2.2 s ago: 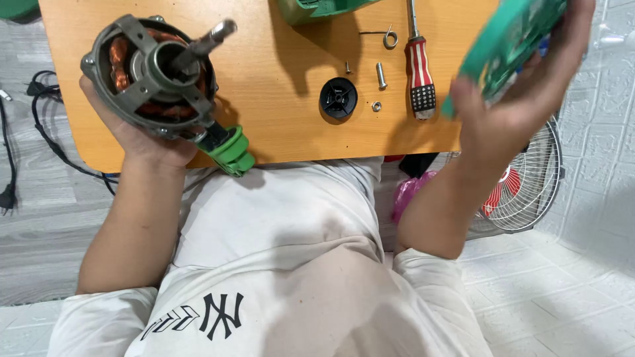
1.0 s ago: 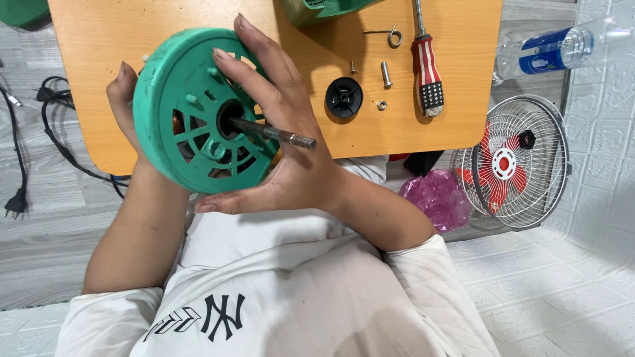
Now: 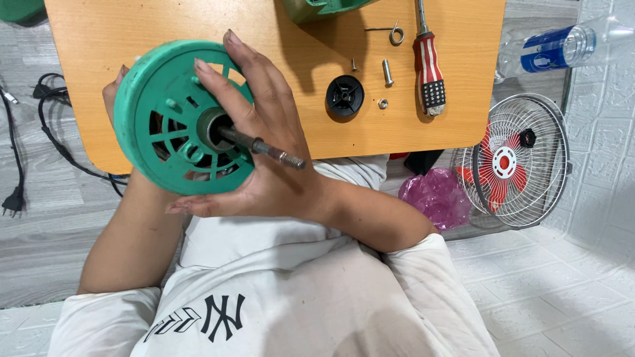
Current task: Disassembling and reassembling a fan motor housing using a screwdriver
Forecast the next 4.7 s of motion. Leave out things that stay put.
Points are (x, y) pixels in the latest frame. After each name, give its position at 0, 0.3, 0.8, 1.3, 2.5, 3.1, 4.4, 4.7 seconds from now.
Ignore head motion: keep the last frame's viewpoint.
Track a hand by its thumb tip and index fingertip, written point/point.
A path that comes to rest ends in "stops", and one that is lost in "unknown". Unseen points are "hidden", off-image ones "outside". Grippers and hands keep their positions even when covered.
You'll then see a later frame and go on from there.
metal fan motor with shaft: (217, 130) (214, 159) (215, 164) (218, 163) (250, 158) (311, 136) (293, 166) (286, 130)
round teal vented motor cover: (190, 118) (188, 142) (188, 147) (195, 148) (235, 150) (293, 134) (283, 156) (278, 125)
left hand: (138, 125)/(177, 101) (149, 133)/(183, 106) (159, 146)/(191, 110) (157, 160)/(188, 114) (182, 169)/(204, 105) (175, 195)/(193, 119) (215, 208)/(230, 83) (222, 186)/(228, 68)
right hand: (170, 205)/(200, 73) (166, 222)/(195, 103) (168, 230)/(194, 108) (245, 221)/(264, 170) (276, 249)/(267, 123) (356, 180)/(308, 151) (299, 169)/(288, 210) (289, 210)/(294, 143)

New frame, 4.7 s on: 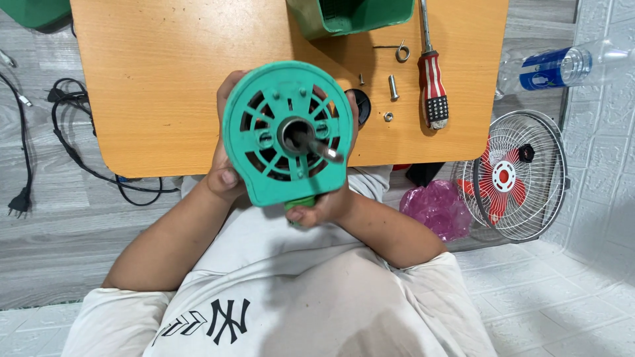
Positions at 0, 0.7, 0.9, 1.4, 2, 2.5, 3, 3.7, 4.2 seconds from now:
metal fan motor with shaft: (297, 137) (296, 119) (298, 123) (277, 139) (300, 143) (292, 152) (301, 158) (291, 159) (292, 166)
round teal vented motor cover: (289, 132) (289, 119) (290, 121) (274, 130) (293, 136) (286, 143) (294, 148) (285, 148) (289, 155)
left hand: (236, 189)/(246, 76) (247, 165)/(243, 70) (244, 172)/(242, 69) (232, 154)/(226, 72) (245, 159)/(243, 88) (236, 165)/(246, 91) (243, 180)/(259, 92) (231, 175)/(261, 105) (229, 178)/(259, 110)
right hand: (293, 215)/(302, 150) (285, 196)/(347, 97) (283, 196)/(349, 98) (267, 208)/(344, 98) (284, 210)/(349, 104) (304, 206)/(349, 116) (294, 205)/(354, 109) (292, 202)/(350, 110) (295, 217)/(345, 115)

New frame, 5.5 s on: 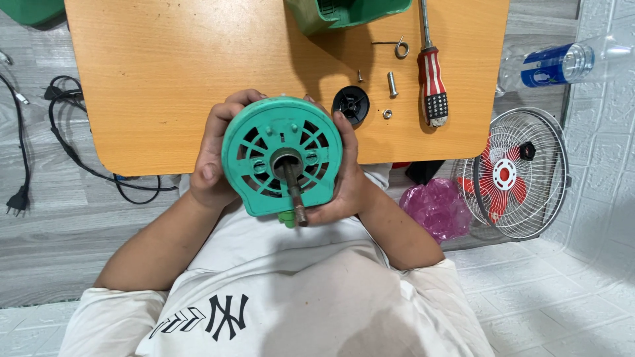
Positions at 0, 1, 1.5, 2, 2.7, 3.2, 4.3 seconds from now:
metal fan motor with shaft: (288, 165) (266, 160) (266, 161) (267, 162) (267, 164) (263, 165) (280, 165)
round teal vented motor cover: (283, 155) (265, 151) (265, 152) (265, 153) (266, 155) (262, 155) (277, 155)
screwdriver with American flag handle: (431, 66) (431, 66) (471, 69) (538, 142) (479, 157) (494, 162) (464, 200)
small metal screw: hidden hidden hidden hidden hidden (373, 106) (300, 197)
left hand: (216, 180)/(246, 122) (216, 174)/(230, 97) (217, 176)/(232, 97) (219, 177)/(234, 97) (226, 180)/(238, 95) (228, 180)/(237, 93) (256, 168)/(234, 128)
right hand: (299, 222)/(338, 105) (415, 111)/(486, 79) (477, 116)/(502, 102) (590, 195)/(603, 159) (547, 200)/(571, 165) (571, 214)/(599, 178) (565, 224)/(563, 172)

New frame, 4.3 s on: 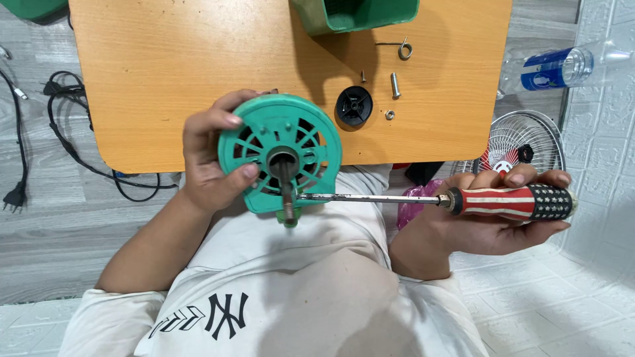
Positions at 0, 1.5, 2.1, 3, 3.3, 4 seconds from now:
metal fan motor with shaft: (283, 164) (303, 169) (302, 168) (307, 170) stops
round teal vented motor cover: (280, 154) (299, 161) (298, 160) (302, 161) stops
screwdriver with American flag handle: (466, 201) (433, 187) (437, 188) stops
small metal screw: (301, 196) (273, 192) stops
left hand: (259, 166)/(238, 125) (281, 208)/(277, 188) (275, 197)/(274, 188) stops
right hand: (563, 227)/(562, 176) (519, 200)/(519, 157) (526, 203)/(522, 159) (526, 209)/(523, 165) (522, 204)/(517, 161) (521, 209)/(519, 165)

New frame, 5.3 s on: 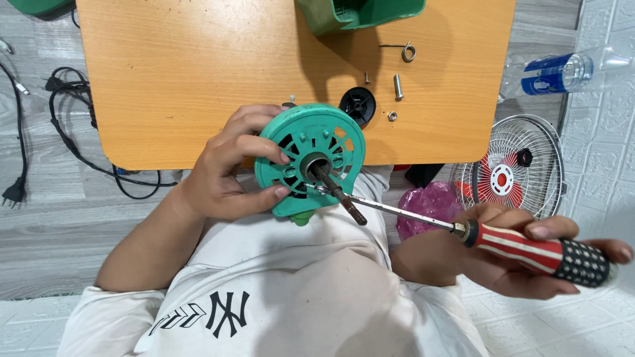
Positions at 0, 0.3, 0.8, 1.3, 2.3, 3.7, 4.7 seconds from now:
screwdriver with American flag handle: (486, 238) (479, 253) (476, 267) (481, 273) (470, 276) (452, 286) (447, 288)
small metal screw: (307, 183) (305, 180) (304, 179) (306, 182) (297, 179) (300, 174) (298, 168)
left hand: (289, 190)/(283, 165) (292, 193)/(284, 165) (292, 193)/(284, 165) (287, 191)/(278, 164) (286, 190)/(273, 162) (293, 188)/(285, 160) (296, 180)/(292, 148)
right hand: (573, 296)/(615, 254) (566, 327)/(592, 273) outside/(589, 295) outside/(610, 311) outside/(616, 321) (480, 325)/(531, 312) (523, 340)/(458, 274)

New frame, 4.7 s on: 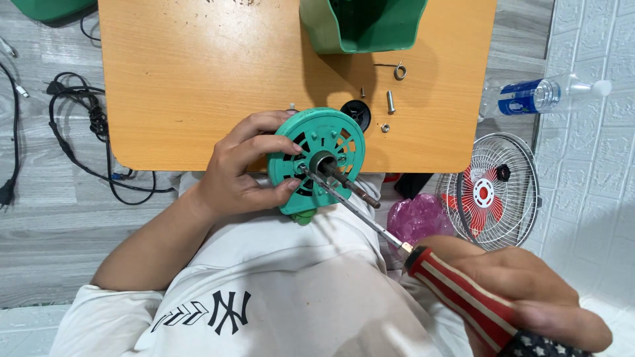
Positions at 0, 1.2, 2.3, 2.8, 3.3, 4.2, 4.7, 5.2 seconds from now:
screwdriver with American flag handle: (442, 278) (455, 258) (453, 256) (458, 251) (457, 260) (445, 261) stops
right hand: (510, 318)/(451, 266) (506, 328)/(565, 286) (513, 345)/(592, 320) outside/(626, 333) (513, 336)/(598, 332) (515, 348)/(581, 324) outside/(554, 310) outside/(533, 292)

